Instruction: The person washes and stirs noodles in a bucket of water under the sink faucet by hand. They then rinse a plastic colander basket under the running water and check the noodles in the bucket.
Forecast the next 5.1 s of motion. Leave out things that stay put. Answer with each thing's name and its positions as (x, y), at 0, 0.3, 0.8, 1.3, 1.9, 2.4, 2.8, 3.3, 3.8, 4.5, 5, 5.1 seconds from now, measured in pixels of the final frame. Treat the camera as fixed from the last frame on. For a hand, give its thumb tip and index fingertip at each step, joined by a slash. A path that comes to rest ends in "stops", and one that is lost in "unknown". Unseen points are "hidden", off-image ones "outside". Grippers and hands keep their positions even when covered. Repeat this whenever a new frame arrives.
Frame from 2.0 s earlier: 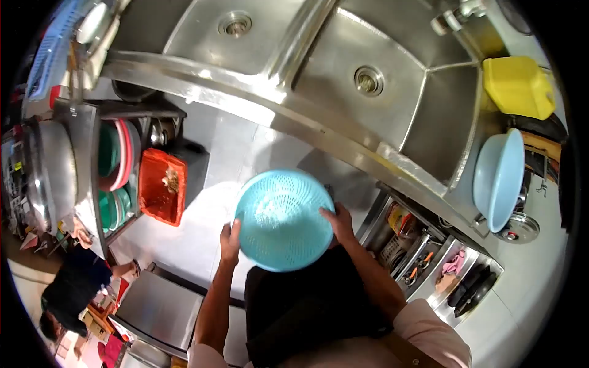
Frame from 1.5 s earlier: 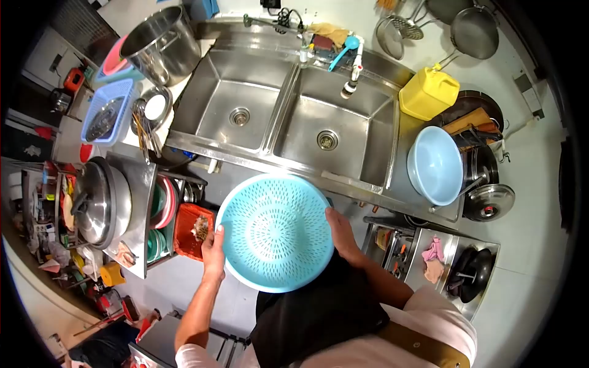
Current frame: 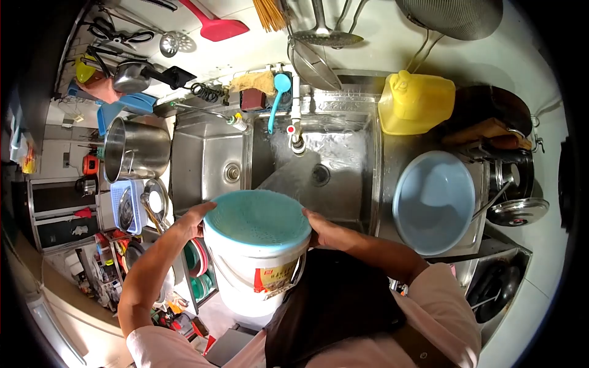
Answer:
turquoise plastic colander: (257, 219) (260, 210) (264, 197) (268, 194) (270, 190) (273, 188) stops
white bucket of noodles: (257, 262) (258, 261) (258, 253) (256, 247) (257, 245) stops
left hand: (213, 204)/(217, 212) (221, 191)/(222, 201) (227, 182)/(224, 190) (231, 177)/(228, 184) (234, 174)/(232, 180) (236, 171)/(232, 175) (238, 168)/(234, 172) stops
right hand: (303, 208)/(293, 220) (302, 204)/(293, 214) (302, 201)/(298, 209) (306, 200)/(304, 210) (309, 198)/(308, 210) stops

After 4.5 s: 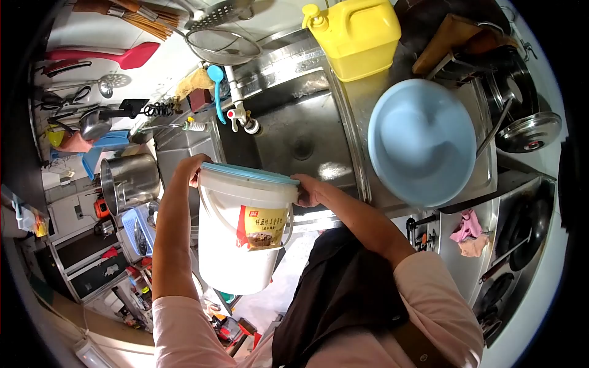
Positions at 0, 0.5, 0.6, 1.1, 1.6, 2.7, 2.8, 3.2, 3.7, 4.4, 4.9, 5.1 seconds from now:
left hand: (211, 163)/(208, 168) (210, 164)/(207, 170) (209, 164)/(207, 170) (211, 163)/(208, 168) (212, 161)/(209, 166) (215, 156)/(211, 162) stops

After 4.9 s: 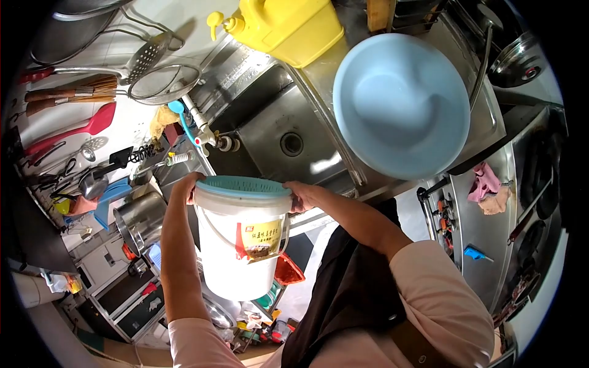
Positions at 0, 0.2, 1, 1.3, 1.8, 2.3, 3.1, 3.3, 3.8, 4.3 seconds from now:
turquoise plastic colander: (243, 186) (244, 186) (242, 189) (238, 197) (228, 235) (226, 309) (154, 293) (163, 250) (191, 208) (188, 214)
white bucket of noodles: (240, 241) (241, 242) (240, 249) (232, 269) (187, 335) outside (157, 352) (155, 309) (185, 254) (181, 265)
left hand: (203, 177)/(204, 185) (204, 177)/(204, 185) (203, 180)/(202, 187) (195, 190)/(198, 196) (183, 239)/(191, 249) (216, 323)/(223, 315) (158, 306)/(163, 299) (168, 267)/(171, 259) (195, 229)/(196, 227) (196, 228)/(196, 227)
right hand: (282, 183)/(286, 196) (282, 184)/(288, 196) (282, 184)/(284, 199) (278, 187)/(282, 203) (266, 206)/(270, 221) (214, 297)/(218, 282) (132, 278)/(141, 271) (148, 235)/(149, 225) (185, 191)/(187, 183) (147, 167)/(144, 158)

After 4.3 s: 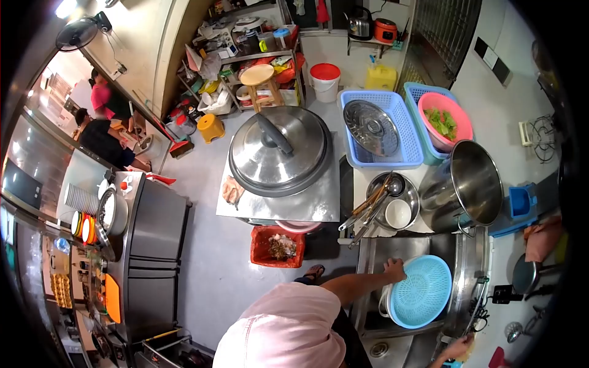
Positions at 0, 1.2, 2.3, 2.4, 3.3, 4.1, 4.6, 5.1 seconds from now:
turquoise plastic colander: (421, 292) (414, 260) (435, 314) (435, 333) outside outside outside outside
white bucket of noodles: (403, 294) (449, 316) (449, 316) (449, 316) (432, 310) (428, 316) (430, 314) (432, 308)
long metal swivel faucet spout: (479, 308) (466, 305) (460, 290) stops
left hand: (404, 276)/(402, 260) (379, 259)/(385, 256) (409, 291)/(416, 280) (416, 312)/(424, 302) (394, 304)/(399, 300) (393, 309)/(390, 306) (394, 311)/(390, 307) (390, 314)/(393, 309)
right hand: (468, 336)/(473, 334) (446, 324)/(446, 325) (430, 349)/(434, 344) (422, 365)/(428, 360) outside outside outside outside

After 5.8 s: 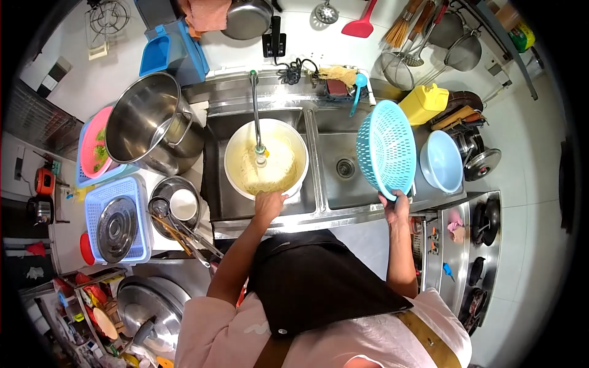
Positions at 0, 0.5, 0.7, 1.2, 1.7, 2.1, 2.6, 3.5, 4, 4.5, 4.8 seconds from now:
turquoise plastic colander: (387, 151) (386, 159) (378, 150) (363, 149) (356, 149) (352, 149) (352, 145) (347, 142) (343, 144) stops
white bucket of noodles: (266, 160) (263, 169) stops
left hand: (287, 197)/(281, 196) (278, 208)/(273, 206) stops
right hand: (392, 191)/(391, 184) (391, 198)/(390, 191) (385, 192)/(382, 184) (380, 189)/(378, 182) (374, 188)/(371, 181) (372, 187)/(370, 179) (371, 183)/(370, 175) (369, 181)/(367, 171) (366, 182)/(363, 174) stops

